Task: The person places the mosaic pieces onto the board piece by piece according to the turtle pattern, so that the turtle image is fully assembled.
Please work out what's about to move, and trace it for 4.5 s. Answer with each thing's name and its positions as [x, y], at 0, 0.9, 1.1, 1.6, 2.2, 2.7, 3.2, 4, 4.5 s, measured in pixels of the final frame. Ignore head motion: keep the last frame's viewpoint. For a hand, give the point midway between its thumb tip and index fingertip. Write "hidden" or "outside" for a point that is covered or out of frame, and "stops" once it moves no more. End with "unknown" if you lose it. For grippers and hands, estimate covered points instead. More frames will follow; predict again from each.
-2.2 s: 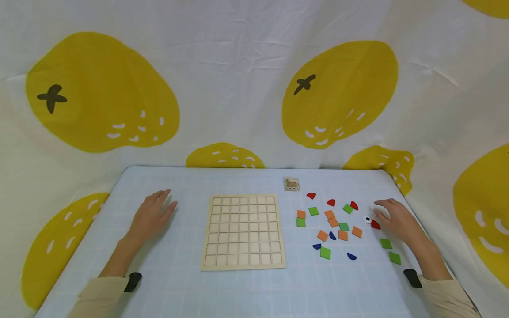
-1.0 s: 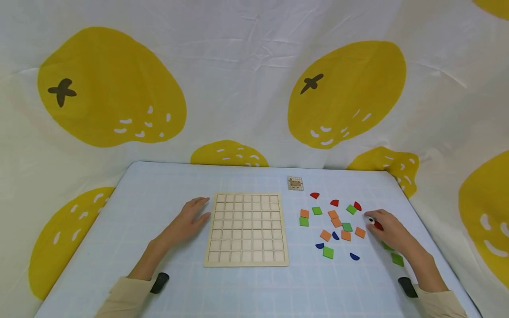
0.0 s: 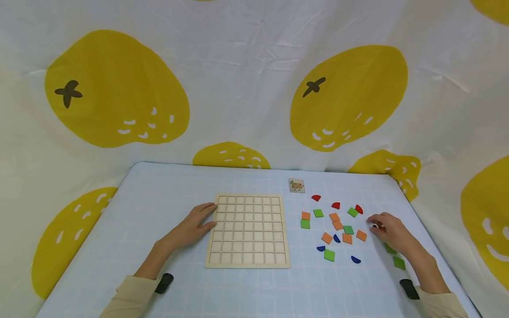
white eye tile with black dot: [375, 225] [363, 222] [356, 218] [343, 210] [322, 202] [304, 199] [284, 201] [254, 201] [238, 202]
right hand: [370, 230] [363, 223] [357, 219] [342, 211] [321, 203] [303, 200] [284, 200] [253, 200] [238, 202]

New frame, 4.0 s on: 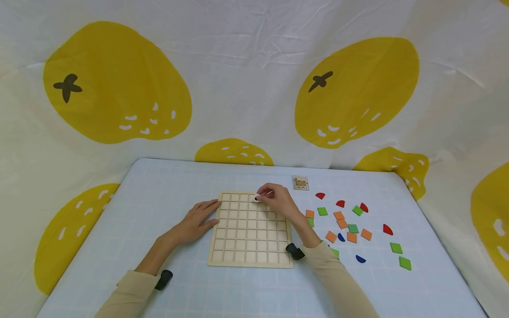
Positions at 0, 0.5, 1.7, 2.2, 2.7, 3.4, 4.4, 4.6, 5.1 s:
white eye tile with black dot: [257, 199] [241, 200] [224, 204] stops
right hand: [257, 197] [241, 199] [223, 204] [221, 205] [227, 201] [252, 201] [296, 207] [305, 208] [315, 214]

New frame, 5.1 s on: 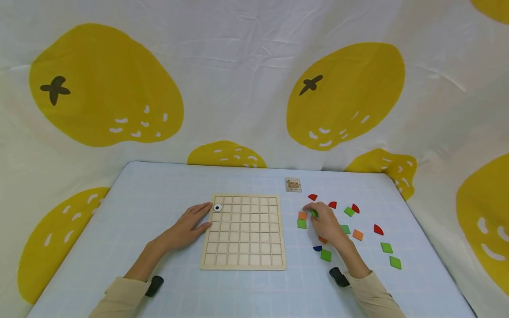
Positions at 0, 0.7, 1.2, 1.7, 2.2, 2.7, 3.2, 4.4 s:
green square tile: [314, 213] [318, 213] [300, 209] [277, 205] [254, 207] [234, 210] [220, 215] [216, 217]
right hand: [308, 215] [311, 215] [297, 210] [275, 205] [252, 206] [232, 209] [219, 214] [219, 215]

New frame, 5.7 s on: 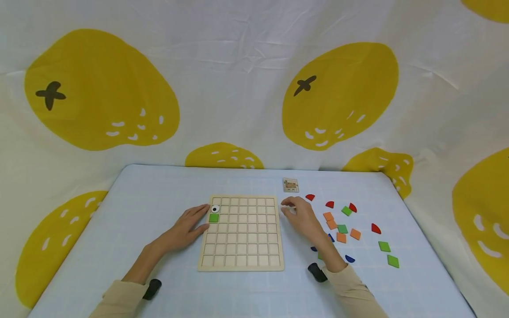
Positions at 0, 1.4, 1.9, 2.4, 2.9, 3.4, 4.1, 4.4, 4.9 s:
red quarter-circle tile: [310, 197] [310, 196] [309, 197] [301, 198] [283, 195] [261, 196] [238, 198] [228, 202] [226, 205]
right hand: [280, 208] [310, 198] [308, 199] [300, 200] [282, 198] [258, 199] [233, 202] [224, 204] [219, 207]

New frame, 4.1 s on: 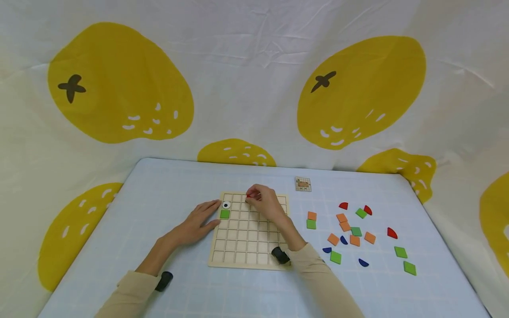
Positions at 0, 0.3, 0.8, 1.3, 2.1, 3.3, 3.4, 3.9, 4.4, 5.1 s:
red quarter-circle tile: [250, 195] [240, 199] [237, 202] [236, 204] stops
green square tile: [311, 224] [311, 224] [311, 224] [311, 224] [311, 224] hidden hidden [312, 225] [309, 223] [290, 212]
right hand: [245, 199] [236, 201] [231, 204] [231, 204] [237, 206] [291, 215] [295, 217] [307, 226] [305, 225] [289, 213]

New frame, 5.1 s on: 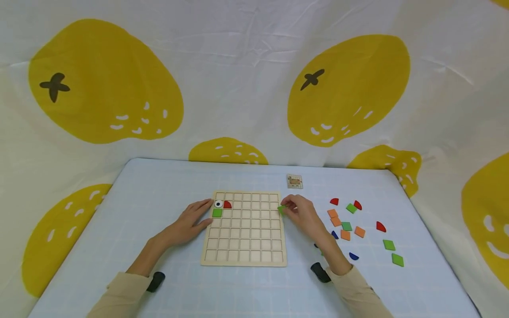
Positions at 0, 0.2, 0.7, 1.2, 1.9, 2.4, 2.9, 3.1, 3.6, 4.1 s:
green square tile: [282, 209] [273, 207] [251, 206] [236, 209] [227, 212] stops
right hand: [281, 210] [272, 207] [250, 207] [235, 209] [227, 212] [226, 213] [234, 213] [241, 214] [264, 216] [286, 222]

